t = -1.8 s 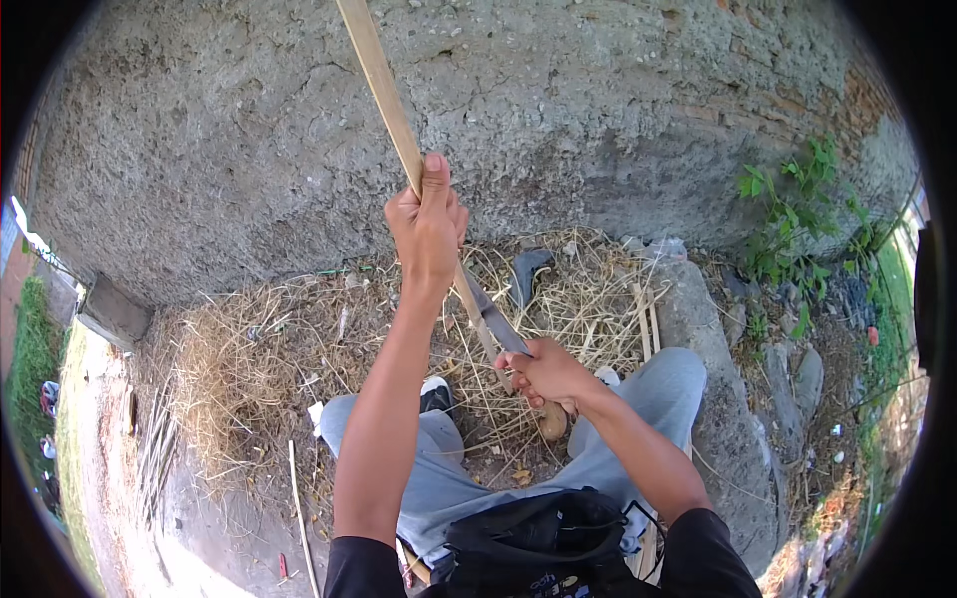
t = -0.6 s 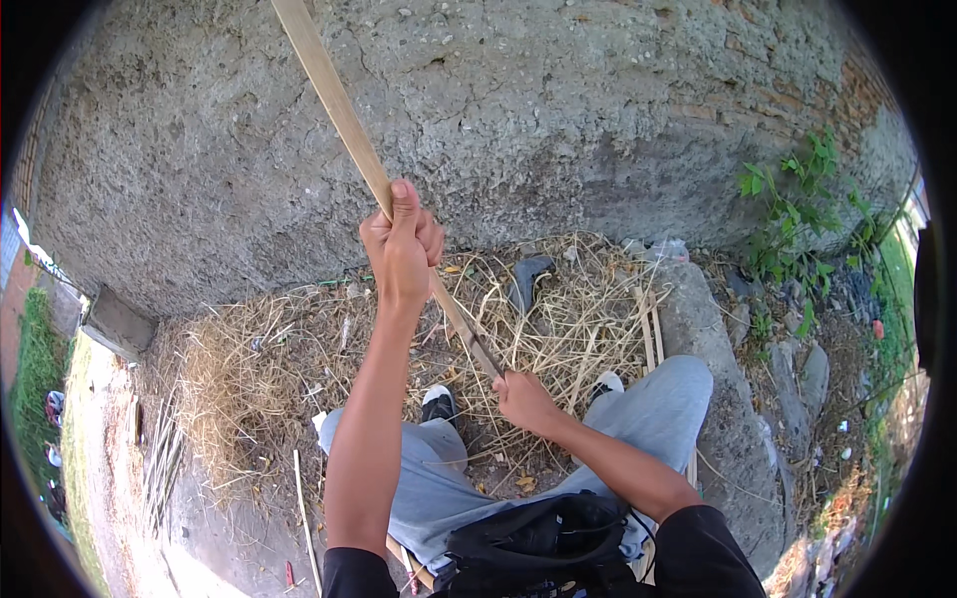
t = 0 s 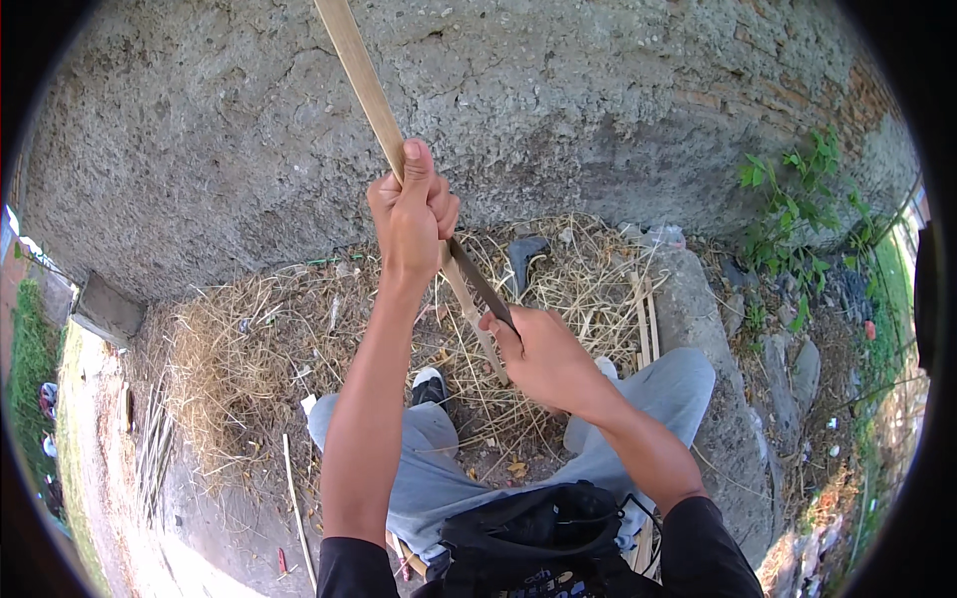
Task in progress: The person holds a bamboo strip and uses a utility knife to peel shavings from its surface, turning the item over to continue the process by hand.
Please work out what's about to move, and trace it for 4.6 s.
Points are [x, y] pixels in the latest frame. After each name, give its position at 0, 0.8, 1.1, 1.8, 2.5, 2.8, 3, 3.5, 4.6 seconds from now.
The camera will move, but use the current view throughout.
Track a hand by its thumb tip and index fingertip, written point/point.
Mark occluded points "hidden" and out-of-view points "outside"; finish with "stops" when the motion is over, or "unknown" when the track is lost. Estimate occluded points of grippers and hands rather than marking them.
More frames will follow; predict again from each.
long bamboo strip: [447, 266] [428, 265] [435, 268] [460, 282] [417, 263] [424, 269] [431, 275] [412, 274] [355, 280]
large knife with wooden handle: [493, 303] [477, 317] [502, 367] [515, 378] [510, 385] [530, 403] [525, 398] [532, 409] hidden
left hand: [408, 141]/[420, 197] [378, 150]/[392, 208] [395, 155]/[408, 211] [439, 158]/[451, 215] [372, 152]/[386, 211] [383, 155]/[400, 206] [394, 153]/[414, 203] [361, 163]/[383, 212] [194, 162]/[244, 234]
right hand: [499, 329]/[495, 331] [486, 345]/[483, 345] [512, 385]/[518, 391] [516, 399]/[524, 402] [518, 406]/[525, 404] [541, 426]/[544, 420] [530, 414]/[535, 415] [537, 429]/[542, 422] [541, 427]/[544, 417]

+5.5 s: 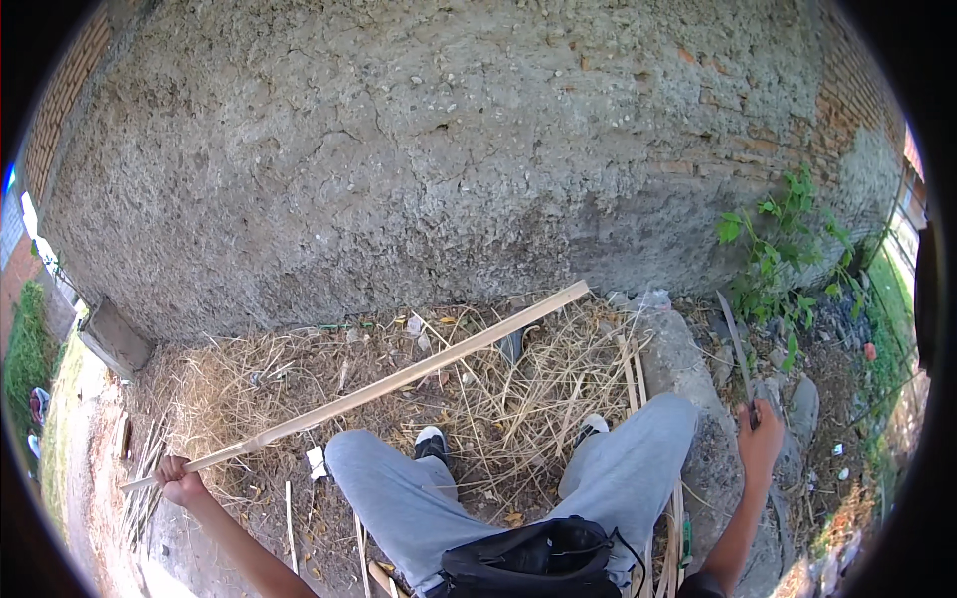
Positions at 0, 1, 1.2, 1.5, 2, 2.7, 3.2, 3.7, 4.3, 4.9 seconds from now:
long bamboo strip: [366, 395] [444, 415] [452, 417] [471, 422] [481, 425] [483, 364] [466, 269] [477, 278] [487, 284] [487, 286]
large knife with wooden handle: [742, 363] [734, 534] [734, 535] [736, 529] [732, 482] [726, 482] stops
left hand: [149, 469]/[165, 479] [220, 450]/[236, 460] [235, 435]/[253, 447] [247, 421]/[267, 436] [257, 412]/[279, 429] [260, 370]/[284, 385] [309, 283]/[331, 283] [348, 290]/[347, 285] [350, 299]/[344, 299] [343, 304]/[346, 309]
right hand: [745, 411]/[753, 408] [718, 559]/[731, 557] [717, 560]/[725, 561] [721, 553]/[730, 549] [732, 504]/[737, 497] [693, 385]/[685, 380] [601, 248]/[596, 243] [595, 258]/[596, 252] [581, 259]/[590, 251] [591, 259]/[590, 266]

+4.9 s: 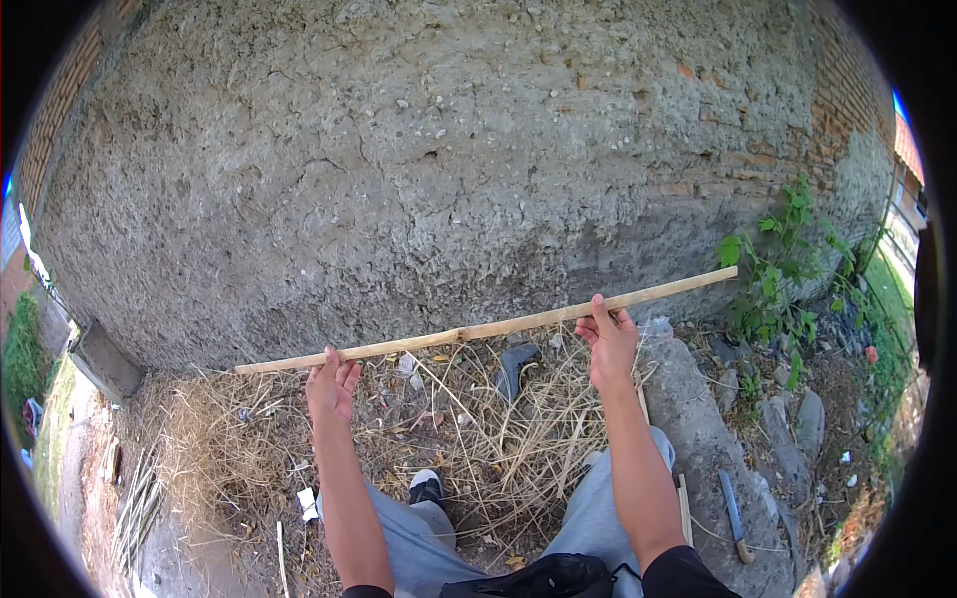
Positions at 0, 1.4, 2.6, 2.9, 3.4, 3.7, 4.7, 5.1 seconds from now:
long bamboo strip: [484, 330] [473, 334] [468, 361] [473, 367] [473, 367] [467, 367] [485, 376] [488, 375]
left hand: [328, 349]/[333, 353] [343, 351]/[355, 354] [460, 382]/[444, 357] [475, 382]/[471, 367] [458, 382]/[463, 378] [455, 381]/[461, 378] [466, 384]/[472, 390] [474, 382]/[478, 385]
right hand: [599, 298]/[597, 305] [631, 306]/[620, 307] [593, 318]/[581, 320] [568, 329]/[558, 333] [560, 335]/[551, 338] [560, 335]/[550, 338] [555, 340]/[546, 341] [544, 345]/[536, 348]

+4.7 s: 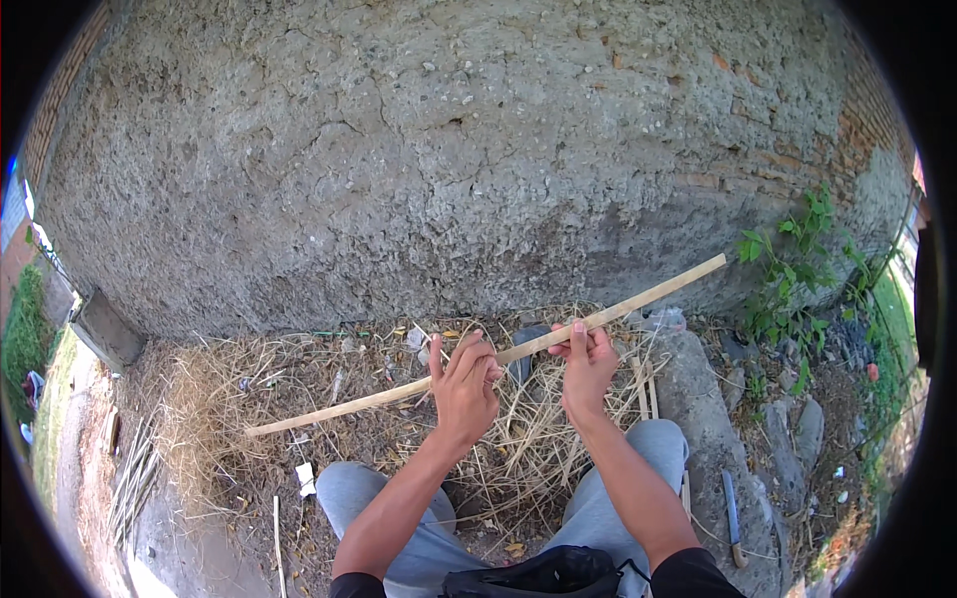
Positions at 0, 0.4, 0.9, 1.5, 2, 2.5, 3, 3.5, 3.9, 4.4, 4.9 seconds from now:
long bamboo strip: [504, 357] [508, 357] [519, 353] [509, 348] [513, 346] [460, 330] [444, 345] [447, 346] [456, 346] [449, 349] [456, 329]
left hand: [484, 366]/[491, 372] [493, 364]/[498, 368] [499, 357]/[504, 366] [389, 345]/[370, 318] [449, 382]/[442, 354] [403, 371]/[405, 363] [398, 380]/[395, 373] [401, 380]/[401, 374] [409, 379]/[408, 374] [406, 380]/[405, 376] [388, 381]/[388, 376]
right hand: [580, 324]/[569, 325] [568, 328]/[558, 331] [541, 339]/[533, 340] [607, 309]/[595, 315] [611, 306]/[598, 311] [696, 458]/[706, 447] [703, 554]/[731, 536] [720, 544]/[741, 529] [712, 537]/[726, 514] [710, 533]/[709, 532] [712, 554]/[724, 539]

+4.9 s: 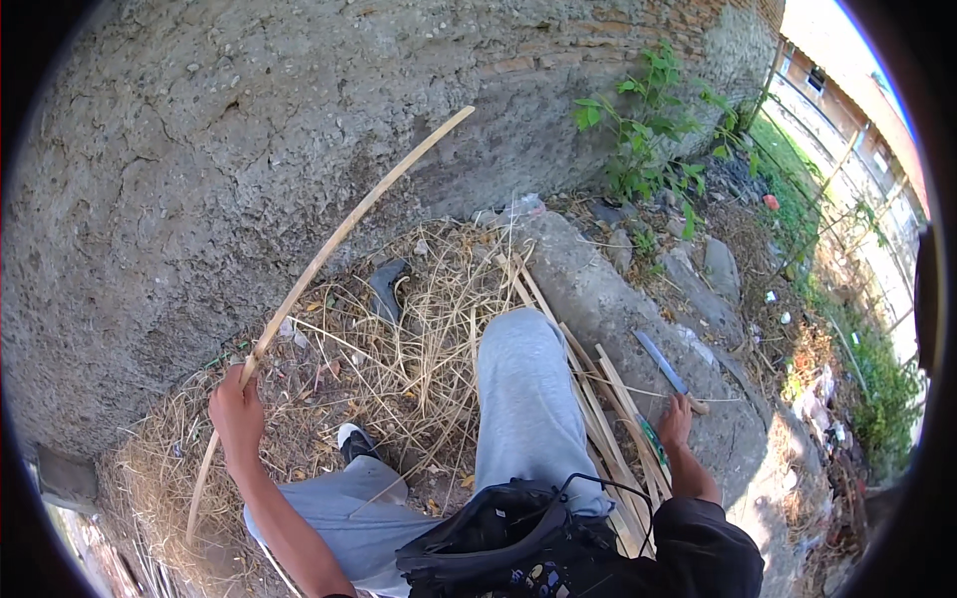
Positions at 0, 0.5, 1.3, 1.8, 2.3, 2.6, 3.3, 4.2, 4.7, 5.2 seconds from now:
long bamboo strip: [287, 305] [261, 302] [291, 337] [335, 344] [345, 335] [358, 328] [343, 343] [331, 345] [328, 331] [346, 355]
green utility knife: [652, 440] [641, 431] [502, 273] [341, 363] [363, 311] [368, 303] [347, 352] [337, 356] [338, 336] [360, 300]
left hand: [251, 383]/[249, 378] [240, 372]/[237, 381] [280, 419]/[278, 421] [345, 410]/[356, 432] [351, 382]/[354, 401] [357, 368]/[358, 384] [336, 361]/[355, 376] [329, 374]/[347, 392] [326, 375]/[345, 395] [342, 415]/[356, 438]
right hand: [667, 412]/[671, 394] [648, 445]/[657, 438] [493, 278]/[502, 261] [357, 371]/[357, 354] [355, 330]/[363, 335] [358, 318]/[359, 324] [374, 356]/[365, 341] [360, 363]/[353, 345] [359, 341]/[354, 326] [374, 311]/[371, 297]

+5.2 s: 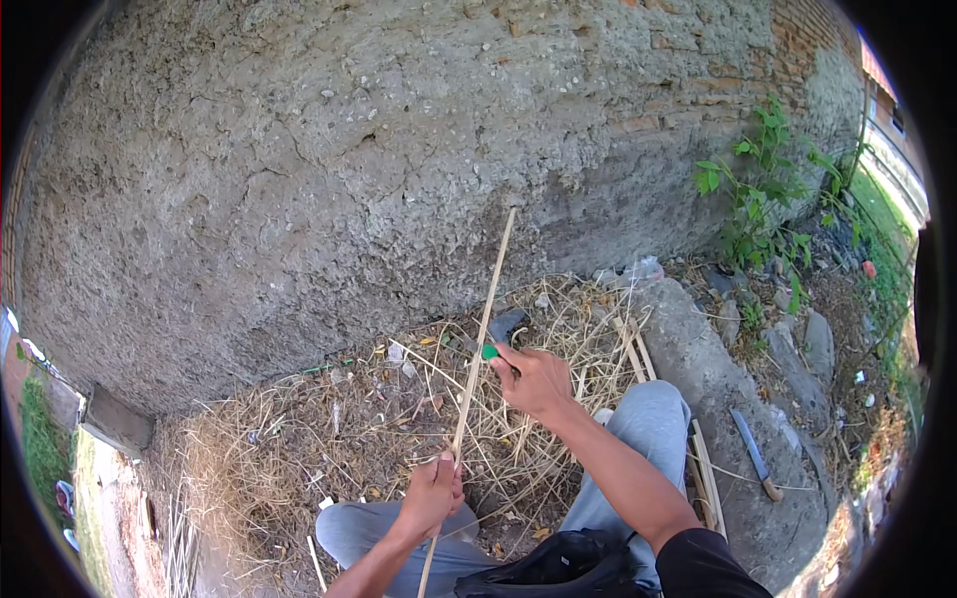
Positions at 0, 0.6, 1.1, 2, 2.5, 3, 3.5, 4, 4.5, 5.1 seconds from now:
long bamboo strip: [467, 401] [455, 464] [401, 478] [474, 379] [473, 383] [470, 387] [475, 386] [477, 383] [477, 386] [485, 416]
green utility knife: [492, 353] [535, 334] [520, 355] [485, 402] [493, 410] [528, 373] [527, 371] [499, 419] [496, 408] [512, 379]
left hand: [450, 455]/[458, 479] [391, 569]/[397, 594] [362, 585]/outside [457, 417]/[466, 438] [457, 422]/[467, 444] [455, 425]/[462, 447] [458, 426]/[465, 448] [466, 428]/[468, 446] [466, 428]/[473, 450] [462, 480]/[463, 505]
right hand: [501, 363]/[500, 348] [540, 340]/[541, 332] [574, 352]/[587, 356] [491, 408]/[492, 395] [489, 421]/[493, 404] [503, 385]/[522, 392] [508, 377]/[512, 391] [502, 416]/[514, 415] [512, 399]/[516, 401] [531, 373]/[533, 377]

